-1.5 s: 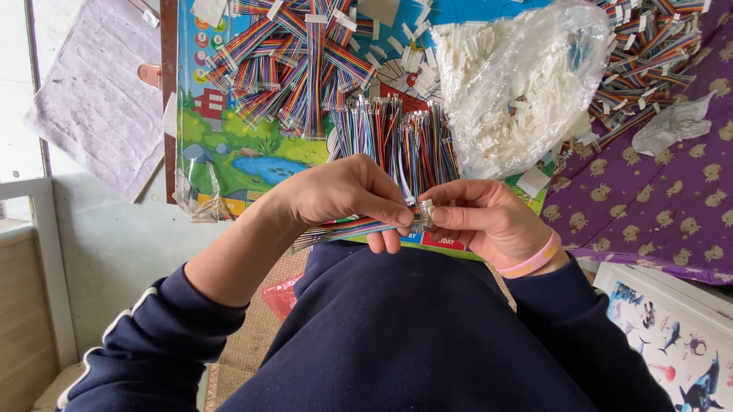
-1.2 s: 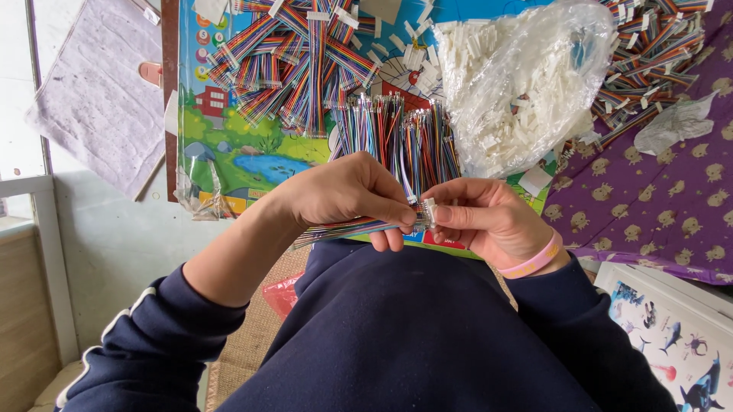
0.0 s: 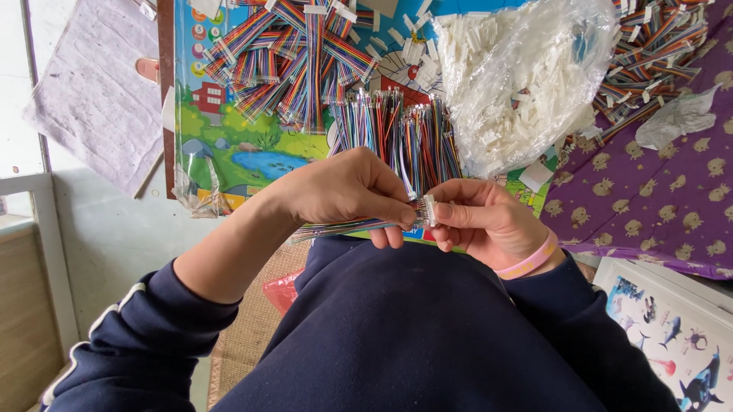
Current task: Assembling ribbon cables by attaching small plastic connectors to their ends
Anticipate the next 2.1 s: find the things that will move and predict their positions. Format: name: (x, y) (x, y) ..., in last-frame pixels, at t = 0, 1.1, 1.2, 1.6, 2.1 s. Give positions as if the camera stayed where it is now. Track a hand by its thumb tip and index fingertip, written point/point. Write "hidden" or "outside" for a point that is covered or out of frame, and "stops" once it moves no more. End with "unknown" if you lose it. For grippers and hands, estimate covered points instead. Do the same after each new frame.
multicolored ribbon cable: (349, 225) (343, 236) (344, 236) (346, 242) hidden
small white plastic connector: (429, 211) (424, 211) (421, 206) (425, 206) (418, 199)
left hand: (413, 226)/(414, 230) (410, 221)/(409, 229) (408, 217)/(406, 226) (415, 216)/(417, 233) (410, 204)/(403, 227)
right hand: (437, 212)/(428, 205) (430, 211)/(426, 208) (425, 208)/(424, 202) (425, 211)/(424, 205) (417, 205)/(419, 197)

